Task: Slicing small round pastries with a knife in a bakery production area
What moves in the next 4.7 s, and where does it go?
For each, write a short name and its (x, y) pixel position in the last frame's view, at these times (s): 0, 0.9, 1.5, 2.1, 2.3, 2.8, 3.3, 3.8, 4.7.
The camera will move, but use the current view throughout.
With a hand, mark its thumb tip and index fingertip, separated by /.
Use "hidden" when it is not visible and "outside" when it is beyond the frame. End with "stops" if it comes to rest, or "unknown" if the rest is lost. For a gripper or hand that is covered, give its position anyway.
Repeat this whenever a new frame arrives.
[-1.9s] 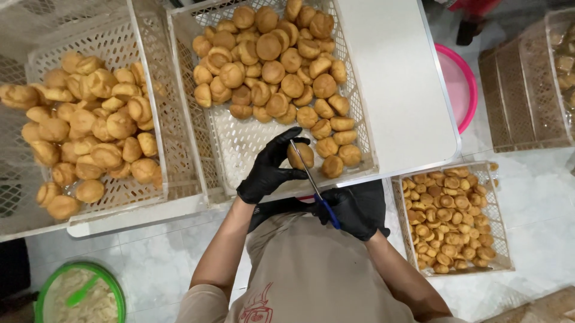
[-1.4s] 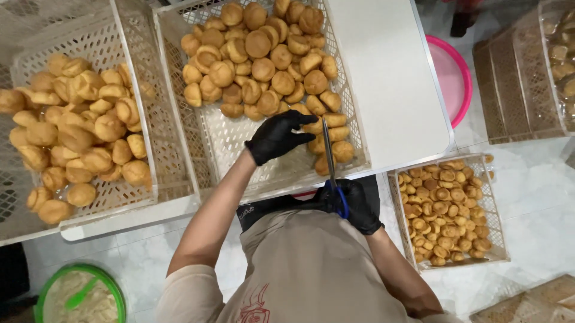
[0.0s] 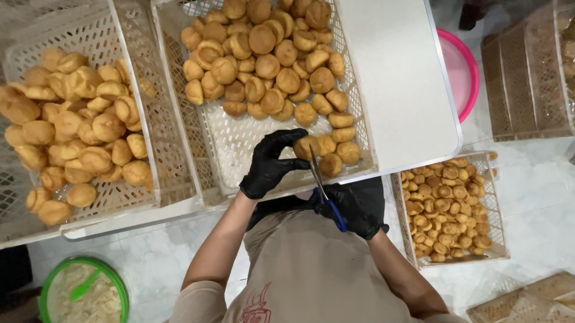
blue-handled scissors: (323, 192) (346, 181) (351, 179) (335, 192) (334, 193) (326, 198) (342, 186) (345, 186) (328, 194)
round golden pastry: (331, 165) (331, 165) (333, 164) (297, 132) (294, 136) (303, 160) (60, 75) hidden hidden
round golden pastry: (326, 144) (326, 144) (326, 144) (326, 144) (326, 144) (326, 144) (326, 144) (325, 146) (289, 142)
left hand: (312, 165)/(303, 132) (326, 159)/(330, 139) (336, 174)/(344, 148) (300, 133)/(294, 107) (298, 139)/(296, 115) (308, 168)/(315, 147) (268, 152)/(232, 73) (323, 158)/(330, 135) (293, 147)/(296, 126)
right hand: (321, 199)/(326, 203) (341, 191)/(342, 190) (350, 180)/(344, 185) (344, 186)/(340, 192) (341, 189)/(338, 194) (328, 198)/(326, 203) (339, 195)/(341, 196) (340, 195)/(341, 196) (323, 194)/(324, 202)

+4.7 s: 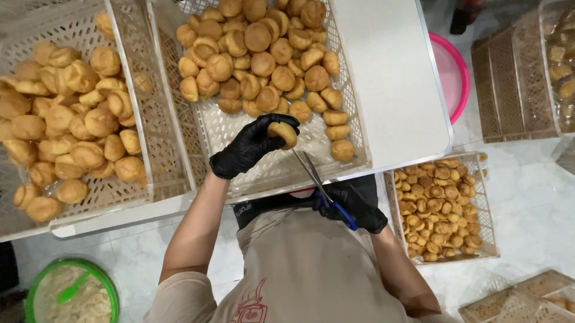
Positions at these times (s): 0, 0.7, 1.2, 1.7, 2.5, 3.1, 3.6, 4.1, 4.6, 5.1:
blue-handled scissors: (322, 189) (326, 189) (336, 183) (345, 182) (323, 189) (318, 195) (334, 182) (349, 184) (329, 187) (323, 185)
round golden pastry: (283, 135) (286, 151) hidden hidden hidden hidden hidden hidden hidden hidden
round golden pastry: (336, 118) (336, 118) (336, 118) (329, 123) (296, 124) (306, 156) (69, 56) hidden hidden hidden
round golden pastry: (338, 132) (338, 132) (338, 132) (338, 132) (338, 132) (338, 132) (338, 132) (335, 136) (312, 112) (320, 146)
left hand: (287, 139)/(291, 119) (294, 165)/(299, 138) (334, 137)/(330, 98) (326, 138)/(332, 122) (307, 147)/(290, 103) (313, 178)/(302, 127) (304, 124)/(296, 88) (333, 146)/(342, 118) (314, 130)/(292, 94) (318, 167)/(313, 126)
right hand: (317, 189)/(317, 197) (327, 191)/(327, 197) (331, 197)/(332, 193) (344, 185)/(343, 188) (325, 208)/(329, 198) (318, 208)/(323, 200) (324, 199)/(332, 190) (331, 196)/(338, 190) (317, 208)/(322, 201) (322, 191)/(323, 196)

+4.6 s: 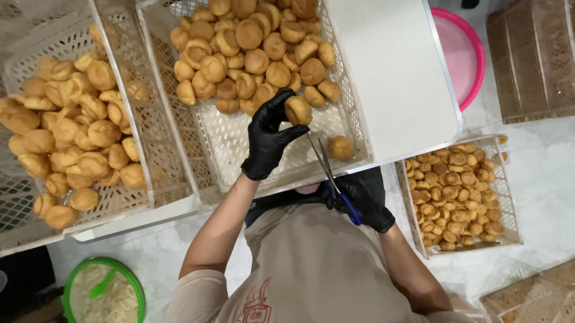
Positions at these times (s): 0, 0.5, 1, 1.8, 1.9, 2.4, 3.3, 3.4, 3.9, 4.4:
blue-handled scissors: (332, 181) (326, 179) (344, 169) (363, 165) (361, 165) (344, 173) (325, 187) (326, 188) (337, 179) (344, 172)
round golden pastry: (298, 110) (309, 144) (13, 85) hidden hidden hidden hidden hidden hidden hidden
round golden pastry: (341, 148) (341, 148) (341, 148) (320, 140) (316, 136) (276, 126) (288, 142) (299, 152) (235, 129) hidden
left hand: (310, 125)/(285, 89) (316, 163)/(309, 121) (288, 129)/(281, 91) (318, 151)/(330, 126) (322, 148)/(331, 119) (275, 133)/(282, 107) (307, 162)/(289, 119) (309, 169)/(297, 129) (263, 138)/(235, 108) (303, 75)/(298, 60)
right hand: (320, 204)/(325, 196) (325, 186)/(327, 191) (343, 173)/(343, 181) (355, 169)/(358, 179) (357, 164)/(360, 174) (337, 186)/(346, 186) (320, 193)/(322, 190) (315, 199)/(319, 193) (337, 185)/(336, 188) (346, 176)/(347, 182)

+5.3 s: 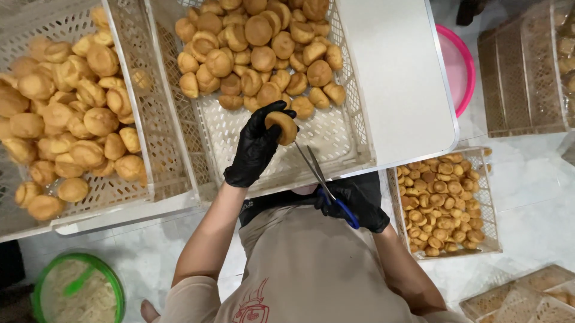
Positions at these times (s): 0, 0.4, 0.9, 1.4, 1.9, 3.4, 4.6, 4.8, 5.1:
blue-handled scissors: (325, 188) (326, 190) (324, 191) (340, 183) (337, 179) (333, 178) (313, 192) stops
round golden pastry: (281, 127) (286, 130) (305, 155) (30, 84) hidden hidden hidden hidden hidden
round golden pastry: (269, 94) (269, 94) (269, 94) (269, 94) (279, 99) (128, 101) hidden hidden hidden
round golden pastry: (251, 83) (251, 83) (251, 83) (251, 83) (251, 83) (251, 83) (266, 128) (272, 136) (285, 156)
left hand: (279, 125)/(281, 101) (288, 127)/(287, 104) (315, 158)/(315, 136) (241, 105)/(195, 52) (282, 116)/(283, 82) (243, 123)/(213, 76) (277, 142)/(251, 111) (283, 153)/(258, 120) (297, 173)/(275, 130)
right hand: (318, 213)/(322, 209) (316, 214)/(322, 209) (311, 207)/(318, 204) (341, 185)/(338, 194) (340, 183)/(343, 188) (331, 181)/(333, 186) (315, 188)/(316, 195) (312, 189)/(312, 195) (305, 190)/(306, 197)

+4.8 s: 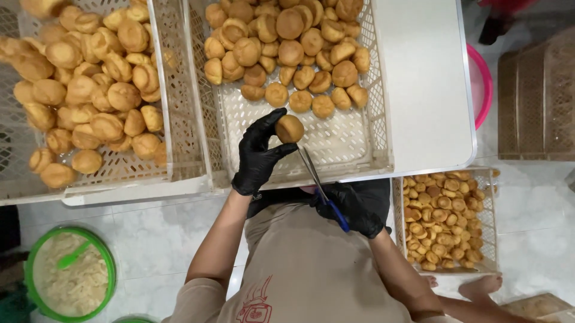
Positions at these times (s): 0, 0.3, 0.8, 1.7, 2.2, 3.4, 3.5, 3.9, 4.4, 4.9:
blue-handled scissors: (322, 190) (318, 191) (325, 185) (326, 184) (316, 190) (331, 182) (332, 181) (324, 184) (317, 192) (318, 188)
round golden pastry: (289, 129) (300, 150) (181, 74) hidden hidden hidden hidden hidden hidden hidden
round golden pastry: (253, 92) (253, 92) (253, 92) (288, 116) (294, 148) hidden hidden hidden hidden hidden
round golden pastry: (277, 95) (277, 95) (277, 95) (277, 95) (277, 95) (279, 96) (279, 98) (283, 123) (282, 131) (300, 154)
left hand: (299, 147)/(279, 111) (311, 168)/(294, 123) (224, 103)/(225, 71) (299, 131)/(282, 95) (303, 165)/(292, 128) (279, 110)/(278, 81) (281, 111)/(279, 78) (286, 125)/(286, 103) (284, 136)/(284, 110) (305, 159)/(307, 134)
right hand: (321, 187)/(321, 193) (314, 188)/(314, 194) (314, 199)/(319, 195) (324, 195)/(321, 190) (319, 193)/(310, 197) (326, 184)/(327, 193) (328, 185)/(330, 192) (320, 185)/(320, 192) (305, 194)/(310, 199) (328, 185)/(323, 198)

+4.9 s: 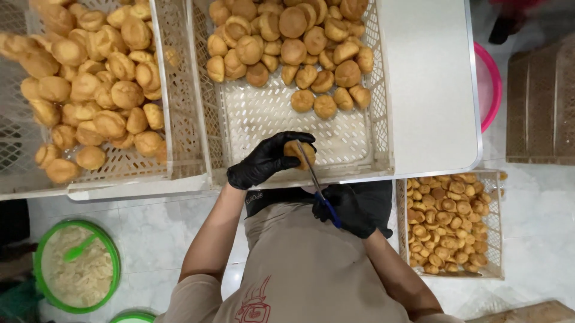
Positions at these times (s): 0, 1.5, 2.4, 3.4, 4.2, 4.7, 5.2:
blue-handled scissors: (318, 188) (317, 193) (322, 188) (340, 182) (323, 194) (319, 192) (338, 184)
round golden pastry: (303, 100) (275, 130) (284, 149) hidden hidden hidden hidden
round golden pastry: (324, 107) (324, 107) (324, 107) (325, 114) (289, 136) (298, 161) hidden
left hand: (304, 160)/(307, 134) (280, 128)/(283, 106) (288, 157)/(291, 131) (315, 112)/(322, 90) (286, 136)/(289, 114) (296, 164)/(303, 142) (349, 100)/(344, 54)
right hand: (328, 186)/(323, 198) (310, 207)/(313, 207) (324, 189)/(319, 199) (340, 179)/(353, 193) (327, 195)/(326, 203) (320, 195)/(321, 204) (335, 186)/(338, 193)

